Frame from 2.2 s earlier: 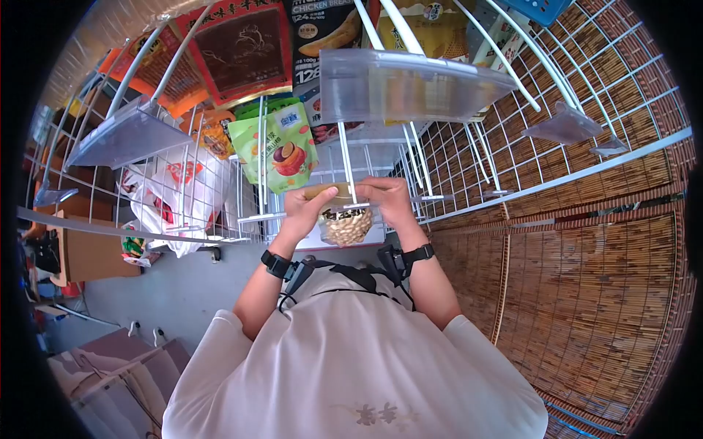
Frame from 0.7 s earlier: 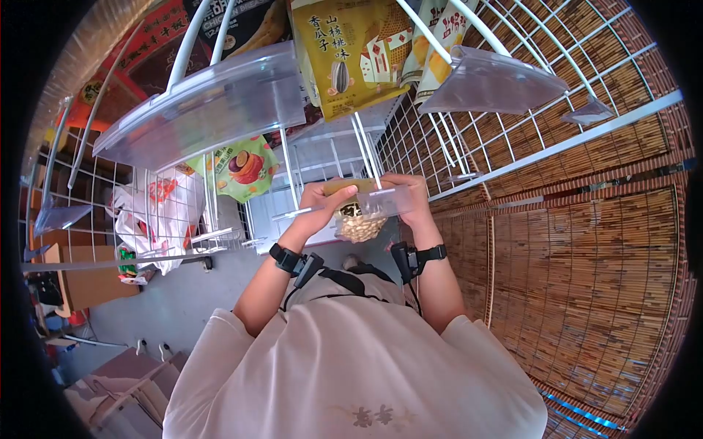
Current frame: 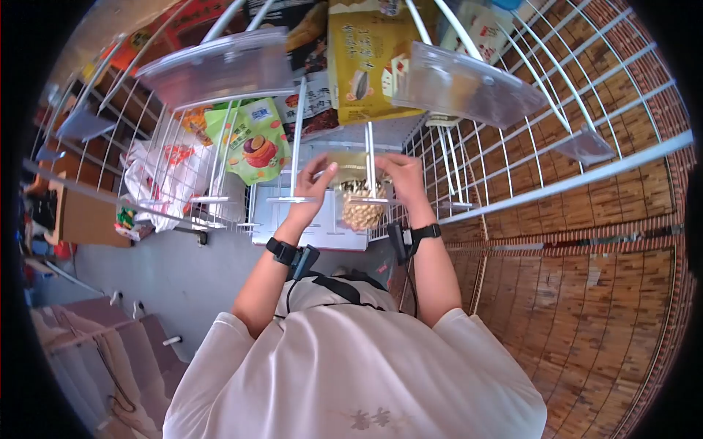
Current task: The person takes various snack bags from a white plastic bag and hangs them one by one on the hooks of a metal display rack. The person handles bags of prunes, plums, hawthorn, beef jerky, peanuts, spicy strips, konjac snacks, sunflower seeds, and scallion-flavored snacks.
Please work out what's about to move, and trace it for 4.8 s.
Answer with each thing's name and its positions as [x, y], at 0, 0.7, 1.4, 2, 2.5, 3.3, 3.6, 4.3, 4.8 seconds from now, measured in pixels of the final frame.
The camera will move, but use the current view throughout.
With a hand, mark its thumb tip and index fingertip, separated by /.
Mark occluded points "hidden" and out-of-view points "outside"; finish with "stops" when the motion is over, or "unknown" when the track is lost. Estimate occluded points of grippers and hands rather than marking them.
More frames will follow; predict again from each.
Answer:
clear peanut bag with gold top: [360, 193] [355, 125] stops
stack of white spicy strip packets: hidden hidden hidden hidden hidden [200, 179] [192, 173] [162, 152] [101, 205]
left hand: [332, 171]/[331, 164] [166, 320]/[171, 317] [115, 304]/[120, 302] [117, 195]/[112, 190] [138, 176]/[136, 167] [125, 179]/[126, 164] [126, 177]/[129, 163] [120, 181]/[122, 169] [76, 213]/[88, 207]
right hand: [375, 161]/[375, 157] [405, 123]/[414, 114] [132, 209]/[136, 203] [152, 138]/[154, 122] [179, 172]/[184, 160] [201, 181]/[213, 177] [195, 169]/[201, 168] [160, 164]/[167, 150] [101, 213]/[106, 208]

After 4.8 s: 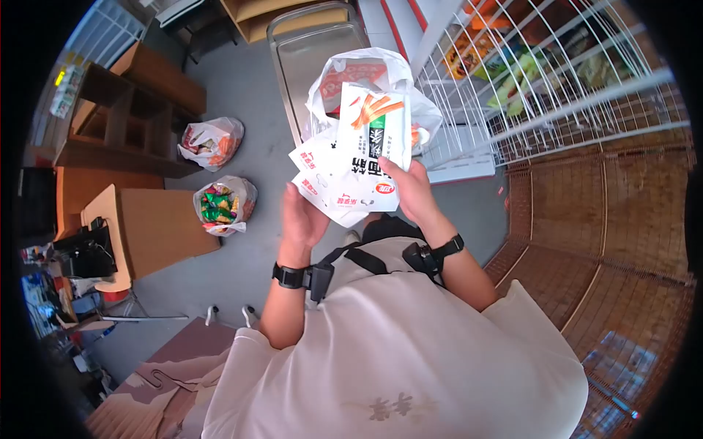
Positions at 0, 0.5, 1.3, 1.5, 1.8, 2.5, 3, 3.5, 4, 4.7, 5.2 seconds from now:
stack of white spicy strip packets: [360, 150] [481, 236] [594, 300] [578, 299] [592, 264] [589, 198] [616, 199] [624, 210] [615, 196] [622, 202] [626, 212]
left hand: [292, 180]/[326, 160] [441, 248]/[445, 226] [597, 291]/[591, 288] [583, 297]/[576, 291] [603, 255]/[600, 244] [591, 200]/[581, 197] [610, 211]/[606, 185] [614, 224]/[614, 199] [608, 210]/[605, 191] [615, 207]/[612, 198] [621, 216]/[619, 209]
right hand: [383, 161]/[374, 154] [504, 245]/[482, 239] [580, 337]/[585, 327] [582, 311]/[600, 294] [594, 255]/[594, 250] [600, 186]/[598, 182] [629, 190]/[628, 185] [635, 204]/[635, 198] [626, 186]/[625, 177] [633, 198]/[631, 191] [636, 205]/[635, 195]

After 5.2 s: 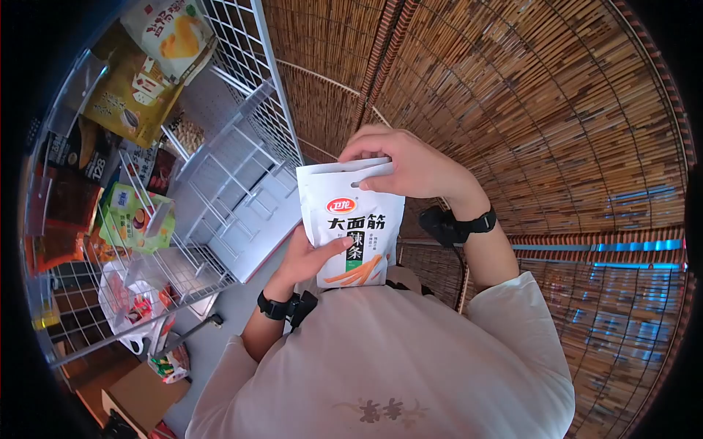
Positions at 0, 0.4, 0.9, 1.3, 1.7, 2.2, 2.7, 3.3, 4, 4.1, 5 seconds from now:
stack of white spicy strip packets: [351, 225] [371, 228] [338, 204] [299, 241] [256, 253] [249, 251] [264, 192] [246, 124] [245, 116] stops
left hand: [349, 240]/[348, 219] [361, 228]/[354, 203] [303, 179]/[309, 171] [280, 211]/[284, 210] [238, 225]/[243, 219] [239, 227]/[245, 221] [247, 170]/[255, 171] [232, 117]/[236, 116] [236, 105]/[239, 105] stops
right hand: [366, 185]/[349, 166] [390, 195]/[373, 180] [378, 233]/[359, 192] [325, 268]/[314, 233] [281, 289]/[272, 244] [257, 226]/[265, 195] [268, 156]/[266, 159] [264, 114]/[261, 112] [266, 104]/[264, 100] stops

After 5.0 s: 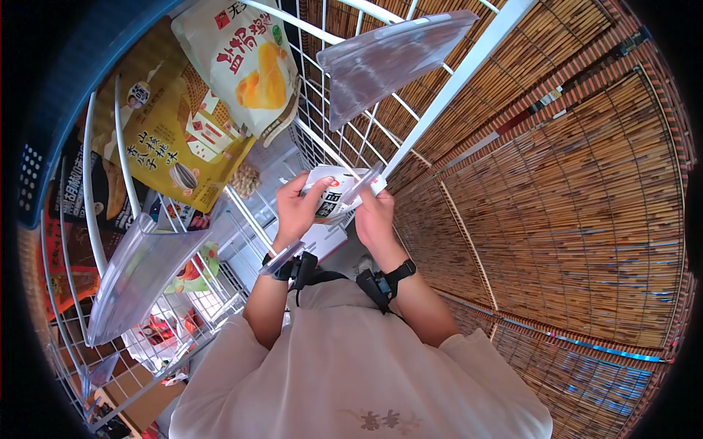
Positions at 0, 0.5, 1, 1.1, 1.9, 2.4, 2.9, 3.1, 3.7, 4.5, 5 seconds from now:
stack of white spicy strip packets: [338, 193] [337, 195] [337, 198] [337, 198] [336, 221] [341, 205] [337, 201] [335, 201] [290, 156] [281, 146] [281, 146]
left hand: [328, 181]/[328, 179] [328, 186]/[327, 186] [327, 183]/[327, 184] [327, 183]/[327, 184] [333, 204]/[335, 197] [343, 189]/[343, 184] [337, 175]/[339, 173] [338, 173]/[338, 169] [277, 139]/[267, 134] [332, 282]/[329, 265] outside
right hand: [360, 182]/[355, 175] [361, 184]/[355, 178] [357, 181]/[353, 175] [357, 181]/[353, 176] [352, 202]/[348, 199] [359, 191]/[356, 182] [353, 184]/[354, 176] [353, 181]/[353, 175] [310, 182]/[328, 167] [347, 295]/[340, 291] [224, 397]/[225, 394]

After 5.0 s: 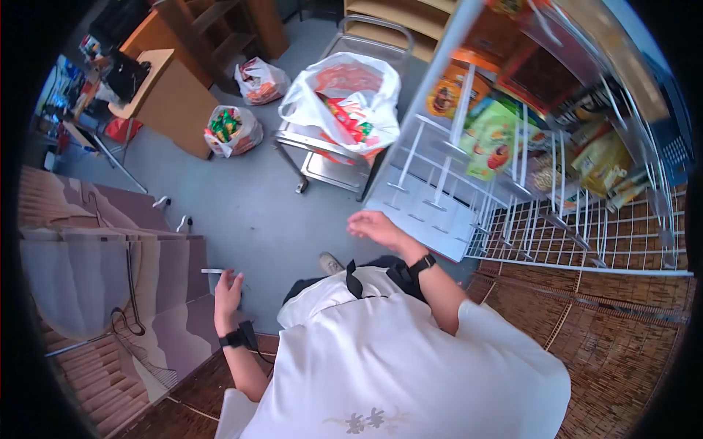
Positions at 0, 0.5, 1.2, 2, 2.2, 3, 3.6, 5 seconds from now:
single white spicy strip packet: [357, 113] [357, 113] [356, 123] [331, 118] [318, 163] [371, 301] [329, 127] [560, 249]
stack of green and white konjac packets: [364, 130] [359, 136] [355, 143] [317, 134] [339, 155] [395, 326] [416, 265] [507, 356]
left hand: [240, 275]/[233, 269] [250, 213]/[248, 210] [343, 123]/[342, 115] [302, 103]/[320, 112] [295, 132]/[313, 130] [385, 268]/[391, 278] [330, 102]/[337, 107] [568, 242]/[567, 239]
right hand: [353, 224]/[348, 222] [357, 118]/[362, 113] [357, 130]/[367, 125] [308, 141]/[324, 137] [249, 191]/[298, 173] [367, 334]/[379, 331] [410, 270]/[422, 269] [515, 364]/[517, 362]

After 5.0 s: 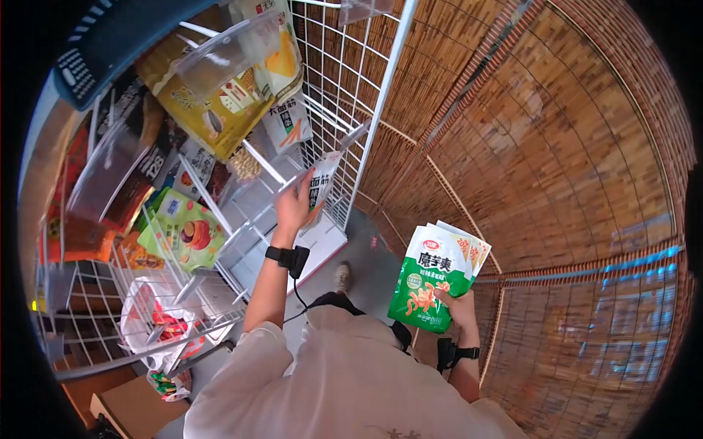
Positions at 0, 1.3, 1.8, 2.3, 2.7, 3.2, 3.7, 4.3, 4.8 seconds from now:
single white spicy strip packet: [319, 187] [294, 117] [293, 123] stops
stack of green and white konjac packets: [435, 278] [430, 239] [436, 256] [381, 348] [316, 387] [249, 399] [247, 368] [217, 339] [214, 350]
left hand: [308, 178]/[309, 172] [280, 113]/[274, 113] [383, 241]/[378, 224] [358, 340]/[351, 326] [295, 386]/[288, 377] [231, 400]/[225, 389] [222, 368]/[233, 362] [197, 347]/[207, 336] [188, 346]/[207, 345]
right hand: [437, 291]/[440, 283] [433, 250]/[436, 244] [442, 277]/[444, 264] [392, 351]/[378, 340] [337, 399]/[323, 387] [240, 384]/[238, 376] [237, 352]/[237, 347] [206, 327]/[208, 323] [208, 338]/[208, 326]

